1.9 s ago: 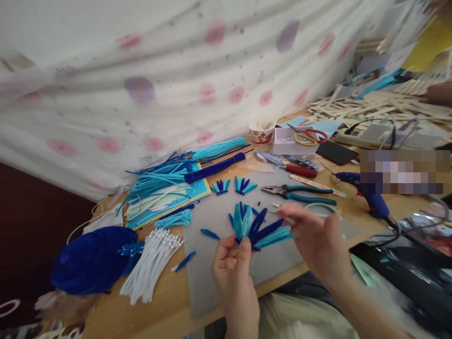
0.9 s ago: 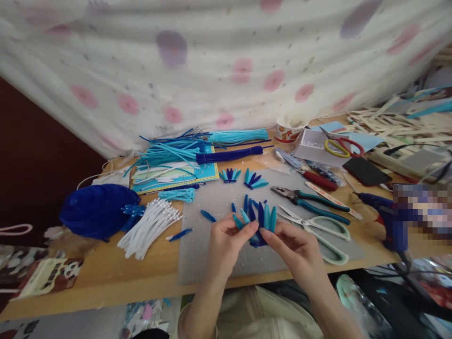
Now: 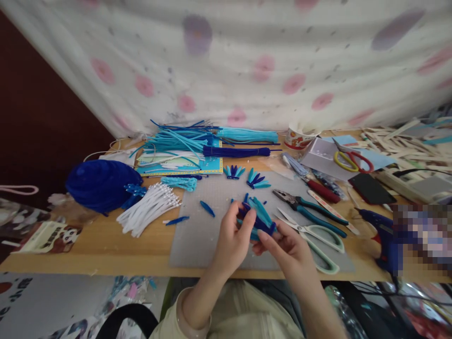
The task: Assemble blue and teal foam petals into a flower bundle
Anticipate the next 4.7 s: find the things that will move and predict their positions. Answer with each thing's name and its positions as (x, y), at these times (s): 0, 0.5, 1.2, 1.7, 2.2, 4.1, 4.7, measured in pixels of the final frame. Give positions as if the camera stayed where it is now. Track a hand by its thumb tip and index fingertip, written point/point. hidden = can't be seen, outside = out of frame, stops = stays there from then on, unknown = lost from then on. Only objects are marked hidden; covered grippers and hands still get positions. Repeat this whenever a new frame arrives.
large blue and teal petal bundle: (258, 218) (266, 219) (255, 235) (255, 239) (254, 223) (214, 178) (214, 178)
left hand: (253, 211)/(253, 217) (267, 251)/(254, 209) (261, 224)/(264, 247) (243, 212)/(250, 233) (208, 184)/(228, 191) (210, 181)/(203, 177) (192, 208)/(201, 206)
right hand: (261, 234)/(259, 230) (274, 234)/(273, 231) (261, 252)/(256, 272) (257, 255)/(251, 273) (257, 240)/(251, 251) (279, 228)/(272, 250) (279, 218)/(270, 223)

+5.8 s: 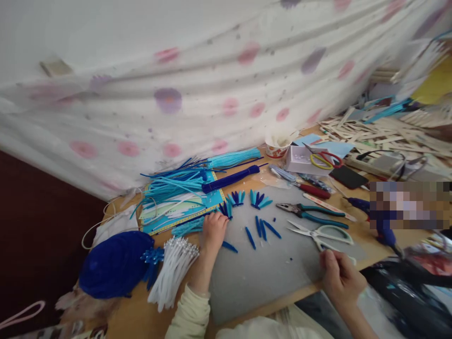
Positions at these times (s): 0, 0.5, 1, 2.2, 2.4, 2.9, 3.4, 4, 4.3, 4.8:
large blue and teal petal bundle: (226, 209) (253, 218) (266, 229) (272, 253) (271, 249) (259, 247) (261, 249) (271, 249) (270, 260) (268, 263)
left hand: (228, 220)/(230, 220) (249, 222)/(250, 224) (268, 257)/(261, 250) (262, 267)/(266, 285) (254, 262)/(270, 288) (245, 258)/(253, 283) (254, 265)/(262, 286) (264, 266)/(263, 261) (250, 259)/(249, 252) (250, 257)/(249, 254)
right hand: (328, 252)/(323, 260) (250, 206)/(251, 218) (261, 233)/(249, 233) (262, 257)/(282, 266) (257, 245)/(270, 252) (264, 273)/(269, 278) (274, 259)/(280, 285) (269, 238)/(275, 246) (268, 252)/(269, 252) (265, 255)/(267, 260)

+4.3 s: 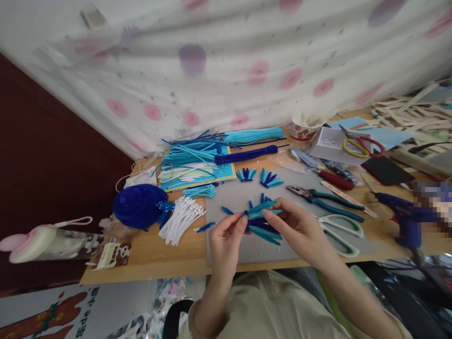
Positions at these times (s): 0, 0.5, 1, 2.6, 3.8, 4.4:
large blue and teal petal bundle: (262, 222) (260, 224) (264, 229) (255, 230) (298, 224) (278, 226)
left hand: (244, 217)/(245, 214) (245, 217)/(245, 215) (248, 218)/(246, 216) (245, 223)/(240, 218) (294, 235)/(284, 227) (286, 240)/(279, 236)
right hand: (262, 214)/(264, 216) (258, 216)/(260, 222) (264, 214)/(265, 229) outside (327, 236)/(324, 256) (288, 234)/(290, 250)

